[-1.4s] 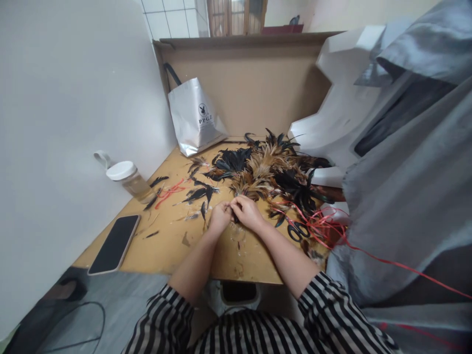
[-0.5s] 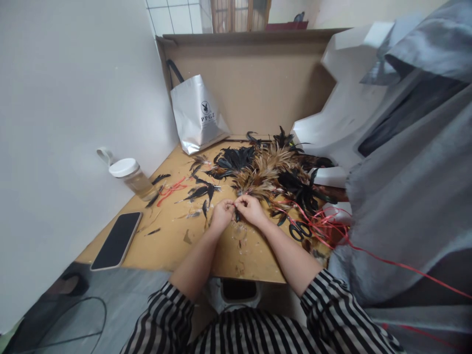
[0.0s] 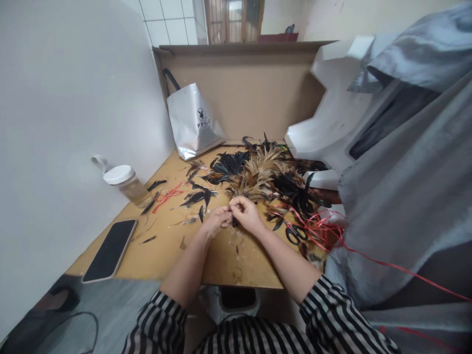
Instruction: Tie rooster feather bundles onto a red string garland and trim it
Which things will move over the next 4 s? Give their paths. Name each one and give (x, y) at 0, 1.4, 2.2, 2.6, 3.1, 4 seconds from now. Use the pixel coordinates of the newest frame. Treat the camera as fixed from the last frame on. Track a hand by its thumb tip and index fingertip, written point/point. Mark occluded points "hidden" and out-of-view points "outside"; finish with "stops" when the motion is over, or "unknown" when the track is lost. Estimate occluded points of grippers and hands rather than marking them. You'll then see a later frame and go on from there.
brown and black feather garland: (257, 171) (218, 120) (193, 123) (186, 125) (208, 118) (195, 119)
left hand: (235, 214)/(235, 214) (234, 209)/(231, 206) (234, 209)/(230, 211) (235, 208)/(232, 211) (235, 207)/(235, 204) (230, 204)/(230, 205)
right hand: (232, 208)/(232, 209) (237, 210)/(236, 215) (235, 212)/(236, 220) (232, 214)/(235, 221) (237, 211)/(241, 216) (267, 197)/(265, 198)

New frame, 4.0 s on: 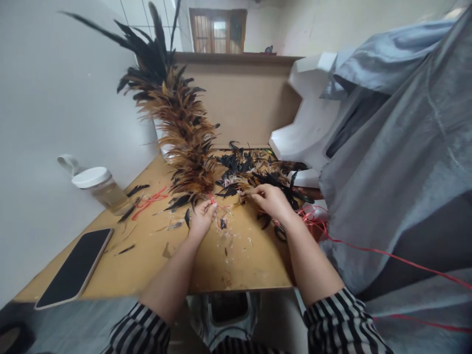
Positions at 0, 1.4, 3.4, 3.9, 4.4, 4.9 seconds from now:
brown and black feather garland: (179, 118) (171, 116) (172, 117) (205, 118) stops
tangle of red string: (313, 223) (313, 223) (313, 223) (313, 223) (313, 223) (294, 217)
right hand: (254, 196)/(253, 197) (239, 199)/(232, 196) (222, 217)/(224, 222) (226, 220)/(227, 226) (263, 225)/(262, 228) (294, 203)/(290, 208)

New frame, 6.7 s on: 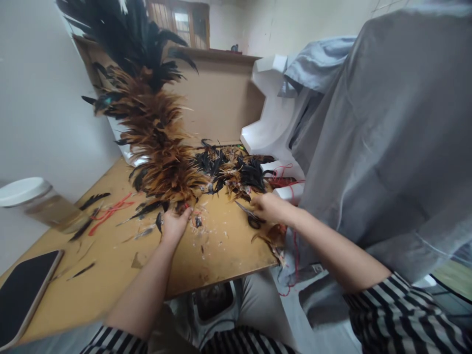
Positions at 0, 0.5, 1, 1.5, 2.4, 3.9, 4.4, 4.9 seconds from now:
brown and black feather garland: (150, 116) (152, 115) (152, 118) (159, 116) hidden (153, 120) (130, 117) (169, 121)
black-handled scissors: (251, 216) (251, 216) (251, 216) (240, 217) (218, 184) (216, 190) (203, 209) (208, 199)
small brown feather tuft: (271, 237) (266, 239) (244, 192) (236, 190) hidden hidden hidden hidden
right hand: (257, 208)/(253, 206) (275, 246)/(272, 242) (252, 189)/(249, 185) (252, 224)/(243, 213) (220, 188)/(216, 184) (208, 199)/(211, 191) (206, 219)/(202, 206) (210, 201)/(207, 187)

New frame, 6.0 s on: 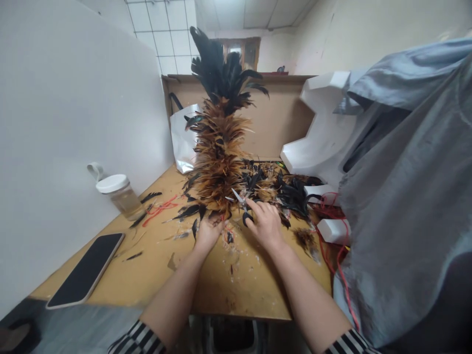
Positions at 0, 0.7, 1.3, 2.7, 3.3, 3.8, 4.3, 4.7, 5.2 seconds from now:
brown and black feather garland: (220, 136) (212, 135) (218, 134) (237, 135) (239, 136) (229, 135) (234, 139) (231, 139) (227, 137)
black-handled scissors: (243, 206) (245, 212) (243, 206) (261, 199) (253, 193) (261, 200) (247, 201) (245, 200) (247, 209)
right hand: (249, 216)/(246, 200) (249, 222)/(247, 205) (249, 217)/(245, 200) (260, 207)/(265, 190) (255, 203)/(256, 185) (262, 211)/(264, 193) (250, 212)/(251, 194) (252, 211)/(249, 194) (250, 221)/(248, 204)

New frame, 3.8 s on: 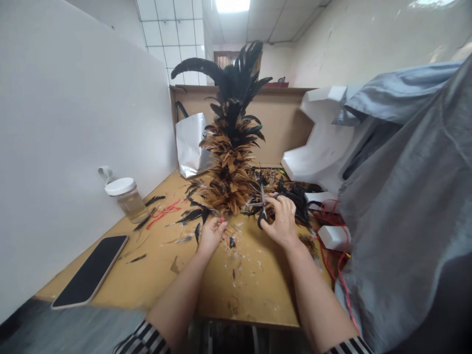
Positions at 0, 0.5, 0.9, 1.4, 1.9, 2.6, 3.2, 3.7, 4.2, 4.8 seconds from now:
brown and black feather garland: (233, 143) (237, 146) (235, 146) (231, 144) (229, 144) (228, 147) (231, 151) (237, 151) (241, 158) (236, 149)
black-handled scissors: (263, 206) (250, 206) (248, 205) (250, 214) (229, 208) (255, 196) (248, 175) (258, 176) (246, 156) (262, 196)
right hand: (264, 216)/(266, 199) (253, 217)/(253, 200) (255, 216)/(252, 199) (253, 225)/(251, 209) (236, 218)/(232, 204) (254, 208)/(258, 191) (252, 187)/(249, 171) (259, 188)/(262, 169) (253, 169)/(251, 154) (257, 203)/(267, 186)

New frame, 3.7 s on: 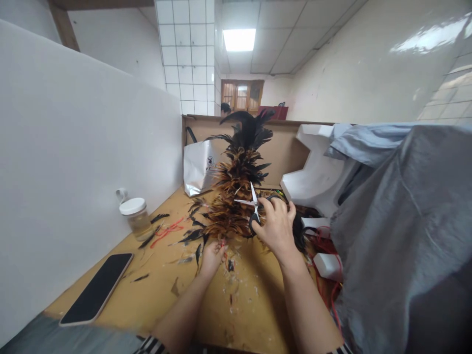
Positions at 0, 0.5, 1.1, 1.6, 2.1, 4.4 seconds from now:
brown and black feather garland: (238, 177) (242, 183) (237, 175) (236, 176) (232, 179) (218, 185)
black-handled scissors: (256, 206) (246, 188) (259, 224) (255, 198) (255, 192) (252, 226)
right hand: (257, 216)/(260, 200) (251, 200)/(251, 186) (255, 230)/(264, 214) (249, 202)/(255, 190) (249, 194)/(253, 184) (245, 231)/(250, 220)

